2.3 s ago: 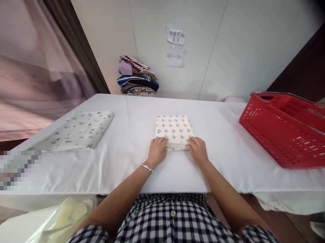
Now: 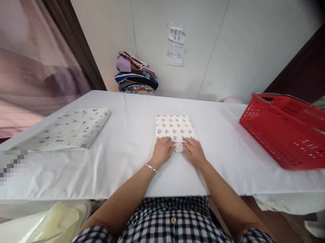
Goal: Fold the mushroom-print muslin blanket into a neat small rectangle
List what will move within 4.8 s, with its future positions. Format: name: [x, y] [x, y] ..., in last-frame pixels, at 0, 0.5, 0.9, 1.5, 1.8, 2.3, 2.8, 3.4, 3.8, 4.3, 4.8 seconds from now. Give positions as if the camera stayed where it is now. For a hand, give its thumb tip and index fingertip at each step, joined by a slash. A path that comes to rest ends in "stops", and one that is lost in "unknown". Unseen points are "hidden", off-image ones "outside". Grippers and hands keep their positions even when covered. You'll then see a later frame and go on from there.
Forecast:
mushroom-print muslin blanket: [175, 132] [175, 132] [174, 133] [175, 133] [175, 133] [175, 134] [175, 135] [175, 135] [184, 138] [185, 136] [187, 136]
left hand: [174, 146]/[175, 145] [173, 146]/[174, 146] [173, 146]/[174, 146] [173, 147]/[174, 148] [174, 150]/[175, 149] [173, 151]/[175, 148] [170, 147]/[170, 149] [160, 143]/[155, 136] [174, 153]/[172, 146] [164, 145]/[166, 144] [160, 131]/[163, 124]
right hand: [185, 146]/[181, 145] [186, 147]/[182, 147] [185, 148]/[181, 146] [186, 148]/[181, 148] [185, 149]/[182, 148] [185, 150]/[181, 147] [179, 154]/[173, 147] [190, 141]/[191, 135] [202, 134]/[201, 130] [179, 152]/[176, 142] [186, 159]/[182, 148]

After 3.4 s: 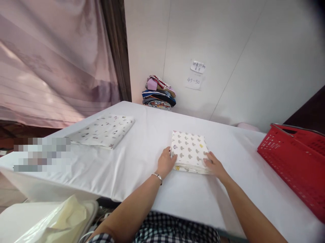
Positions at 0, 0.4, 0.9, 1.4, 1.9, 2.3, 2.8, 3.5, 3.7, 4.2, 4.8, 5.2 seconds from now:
mushroom-print muslin blanket: [189, 151] [197, 155] [200, 153] [202, 154] [192, 157] stops
left hand: [175, 156]/[171, 148] [188, 169]/[186, 162] [179, 159]/[180, 158] [175, 145]/[179, 139] [167, 169]/[169, 164] [175, 167]/[177, 164] [176, 164]/[176, 165] [167, 164]/[170, 162] [167, 164]/[170, 163] [168, 163]/[168, 163] [168, 165]/[171, 163] [167, 165]/[171, 163]
right hand: [204, 160]/[204, 154] [217, 155]/[216, 151] [192, 169]/[190, 158] [199, 178]/[195, 165] [206, 183]/[199, 171] [202, 177]/[197, 171] [205, 177]/[197, 170] [211, 175]/[201, 169] [210, 176]/[200, 170] [200, 172]/[194, 168] [201, 176]/[193, 173] [202, 175]/[193, 170]

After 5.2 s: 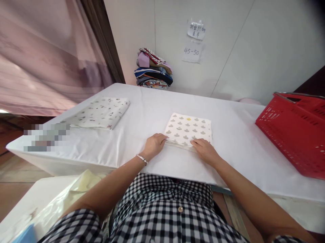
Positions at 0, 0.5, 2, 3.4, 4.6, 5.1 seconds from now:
left hand: [164, 140]/[168, 138] [165, 142]/[168, 138] [166, 143]/[162, 140] [167, 142]/[171, 144] [165, 143]/[172, 143] [160, 134]/[166, 132]
right hand: [197, 146]/[188, 143] [195, 144]/[189, 141] [202, 150]/[195, 142] [195, 141]/[192, 133] [174, 123]/[174, 116] [200, 122]/[201, 121]

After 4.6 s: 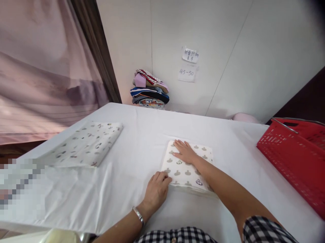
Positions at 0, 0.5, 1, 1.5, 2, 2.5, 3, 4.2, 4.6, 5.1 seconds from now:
mushroom-print muslin blanket: [188, 166] [188, 165] [182, 160] stops
left hand: [163, 184]/[171, 182] [157, 170]/[164, 166] [152, 154]/[158, 149] [157, 158]/[163, 152] [158, 158]/[163, 152] [158, 159]/[163, 152] [158, 159]/[162, 152] [165, 167]/[166, 166] [166, 166]/[167, 167] [165, 165]/[165, 169]
right hand: [173, 154]/[173, 143] [202, 150]/[201, 147] [205, 155]/[203, 150] [183, 185]/[177, 176] [187, 191]/[181, 179] [191, 186]/[181, 180] [193, 187]/[183, 183] [195, 183]/[183, 178] [190, 189]/[180, 181] [195, 186]/[181, 182]

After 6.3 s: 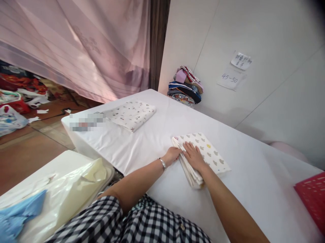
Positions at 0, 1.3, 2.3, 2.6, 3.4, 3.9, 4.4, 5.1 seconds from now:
mushroom-print muslin blanket: [199, 157] [199, 157] [198, 158] [197, 157] [199, 157] [197, 158] [190, 155] [191, 158]
left hand: [182, 152]/[180, 153] [181, 144]/[178, 150] [182, 147]/[179, 150] [181, 148]/[179, 150] [180, 147]/[179, 150] [179, 141]/[173, 133] [178, 132]/[177, 125] [186, 168]/[190, 157]

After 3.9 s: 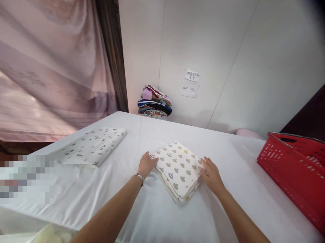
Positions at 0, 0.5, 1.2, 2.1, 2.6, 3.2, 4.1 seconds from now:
mushroom-print muslin blanket: [179, 169] [173, 169] [173, 172] [170, 170] stops
left hand: [157, 158]/[150, 152] [155, 148]/[153, 142] [169, 186]/[171, 171] [166, 194]/[170, 184] [156, 183]/[159, 178] [159, 181]/[161, 180] [161, 178]/[162, 181]

